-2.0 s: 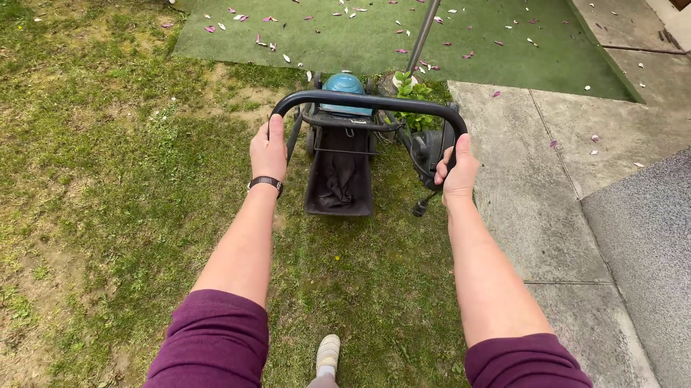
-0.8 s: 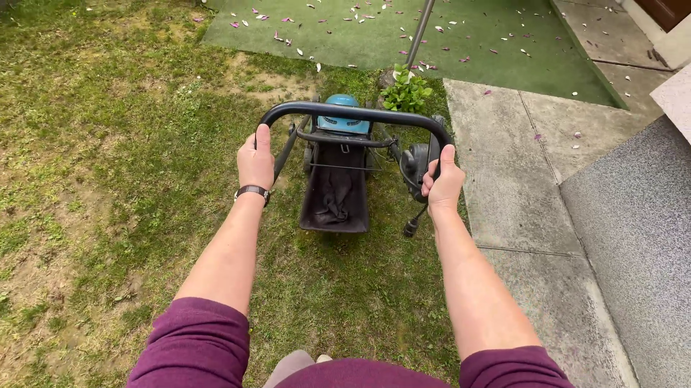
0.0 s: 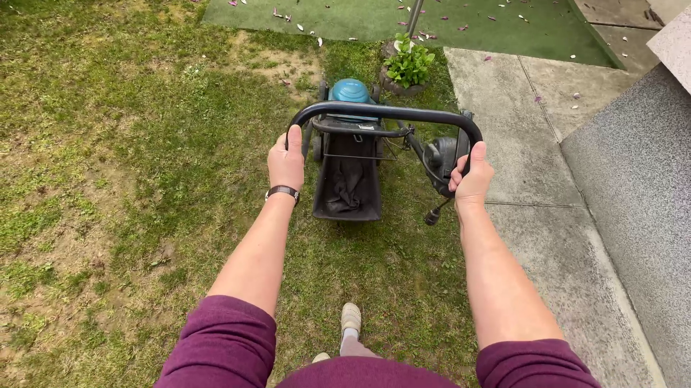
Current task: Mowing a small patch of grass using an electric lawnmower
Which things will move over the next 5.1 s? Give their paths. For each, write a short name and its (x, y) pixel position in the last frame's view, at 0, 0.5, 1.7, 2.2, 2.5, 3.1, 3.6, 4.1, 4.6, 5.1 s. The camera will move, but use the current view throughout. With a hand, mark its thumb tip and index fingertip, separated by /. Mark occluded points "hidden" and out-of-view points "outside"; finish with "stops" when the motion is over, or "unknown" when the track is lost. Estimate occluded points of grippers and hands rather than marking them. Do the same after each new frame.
blue and black electric lawnmower: (349, 138) (352, 180) (357, 352) outside outside outside outside outside hidden hidden
left hand: (297, 128)/(302, 152) (288, 175)/(296, 191) (267, 359)/(279, 362) outside outside outside outside outside unknown
right hand: (483, 144)/(457, 166) (494, 192)/(464, 214) (546, 380)/outside outside outside outside outside outside unknown

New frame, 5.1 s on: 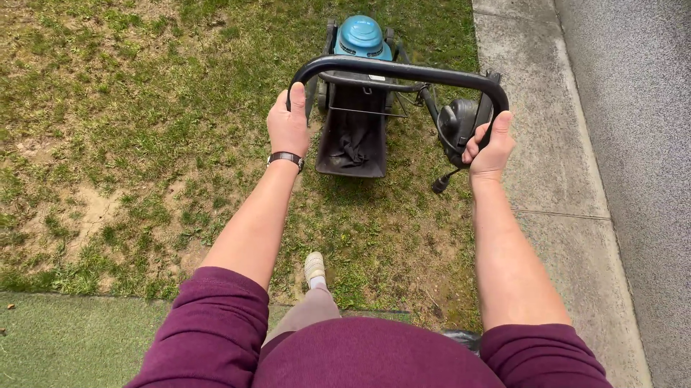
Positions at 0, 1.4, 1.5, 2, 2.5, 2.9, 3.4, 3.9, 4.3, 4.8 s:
blue and black electric lawnmower: (356, 88) (319, 264) (317, 272) (320, 360) outside outside outside outside outside outside
left hand: (298, 86)/(302, 107) (243, 282)/(256, 284) (241, 294)/(252, 301) (231, 380)/(247, 369) outside outside outside outside outside outside
right hand: (510, 114)/(475, 137) (515, 325)/(469, 324) (515, 335)/(469, 336) outside outside outside outside outside outside outside

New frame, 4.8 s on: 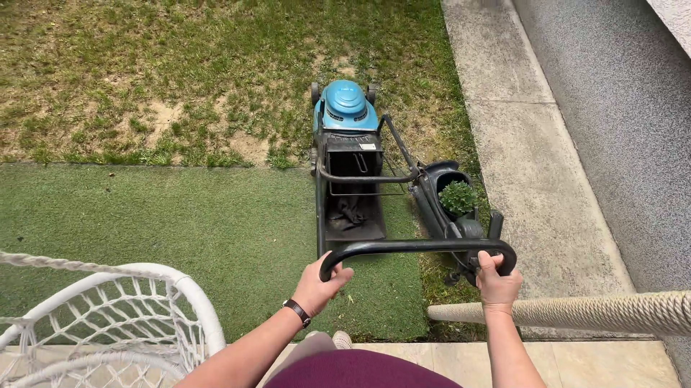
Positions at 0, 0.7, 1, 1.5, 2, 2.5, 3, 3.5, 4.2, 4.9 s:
blue and black electric lawnmower: (350, 153) (370, 135) (375, 127) (377, 109) (365, 94) (333, 96) (264, 89) (246, 91) (248, 62) (263, 5)
left hand: (352, 272)/(340, 276) (426, 282)/(413, 294) (460, 274)/(450, 283) (461, 189)/(444, 205) (433, 130)/(416, 152) (270, 123)/(272, 155) (170, 104)/(166, 132) (208, 171)/(203, 190) (195, 113)/(190, 132) (208, 37)/(208, 49)
right hand: (483, 250)/(482, 274) (533, 229)/(536, 240) (558, 198)/(549, 212) (549, 128)/(562, 145) (541, 79)/(550, 95) (430, 105)/(430, 133) (348, 109)/(352, 137) (375, 162)/(378, 179) (346, 119)/(347, 132) (329, 37)/(330, 52)

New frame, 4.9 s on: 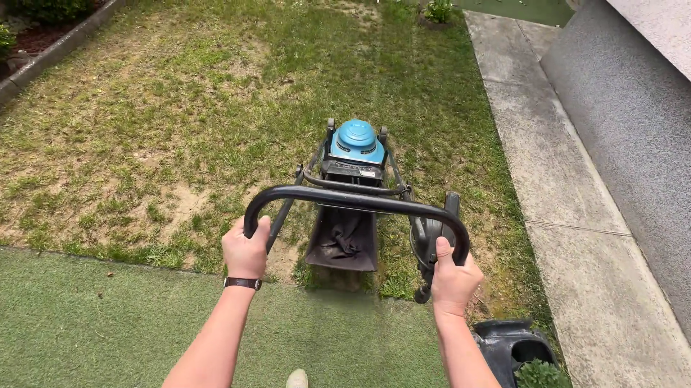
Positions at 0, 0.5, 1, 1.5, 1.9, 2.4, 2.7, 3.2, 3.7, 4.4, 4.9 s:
blue and black electric lawnmower: (351, 185) (340, 124) (341, 90) (356, 60) (357, 45) (349, 32) (347, 28) (346, 26) (353, 15) outside outside
left hand: (267, 218)/(264, 235) (287, 148)/(283, 161) (306, 101)/(304, 111) (290, 74)/(288, 84) (295, 60)/(293, 70) (307, 45)/(304, 56) (310, 44)/(307, 52) (314, 36)/(312, 44) (319, 26)/(317, 34) (329, 9)/(327, 17) outside
right hand: (439, 237)/(437, 258) (432, 159)/(431, 178) (438, 123)/(436, 137) (407, 86)/(407, 99) (407, 69)/(407, 82) (413, 56)/(414, 69) (412, 46)/(413, 59) (418, 45)/(418, 56) (415, 32)/(416, 42) (413, 12)/(414, 22) outside/(414, 8)

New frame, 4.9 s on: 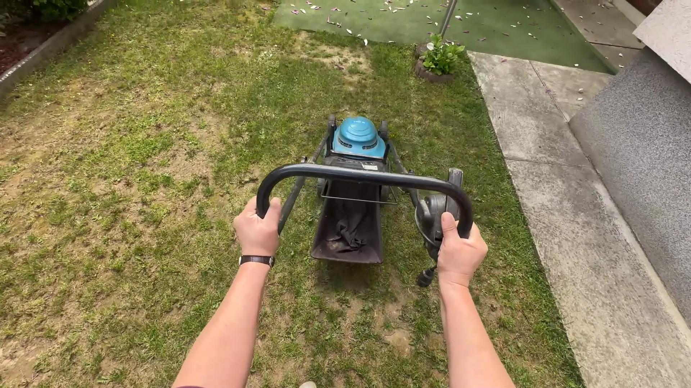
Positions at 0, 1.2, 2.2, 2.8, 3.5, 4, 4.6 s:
blue and black electric lawnmower: (353, 179) (361, 71) (369, 33) (372, 14) outside outside outside
left hand: (279, 199)/(275, 215) (309, 88)/(307, 98) (324, 43)/(323, 51) (331, 17)/(329, 25) outside outside outside
right hand: (447, 211)/(448, 230) (426, 98)/(429, 110) (422, 53)/(424, 62) (421, 29)/(423, 37) (422, 3)/(425, 11) outside/(423, 1) outside

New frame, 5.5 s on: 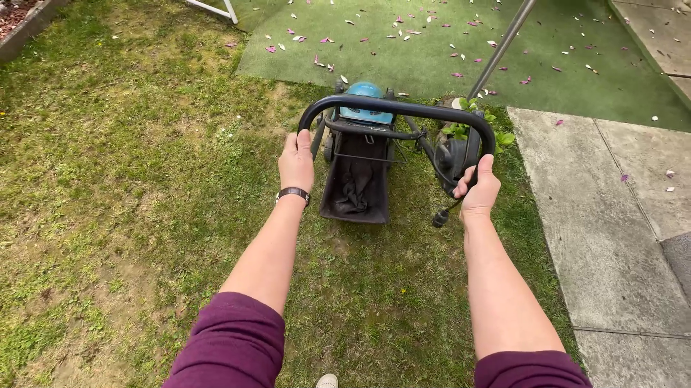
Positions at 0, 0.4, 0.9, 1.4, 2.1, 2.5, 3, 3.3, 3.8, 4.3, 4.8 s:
blue and black electric lawnmower: (360, 142) (361, 163) (366, 211) (373, 330) outside outside outside outside outside (363, 351) (377, 243)
left hand: (303, 130)/(306, 144) (300, 154)/(305, 169) (292, 206)/(297, 216) (379, 316)/(356, 281) outside outside outside outside outside (373, 383)/(317, 356) (370, 226)/(325, 209)
right hand: (490, 156)/(464, 179) (500, 181)/(471, 204) (525, 226)/(492, 250) (562, 336)/(519, 359) outside outside outside outside outside (518, 372)/outside (492, 260)/(491, 286)

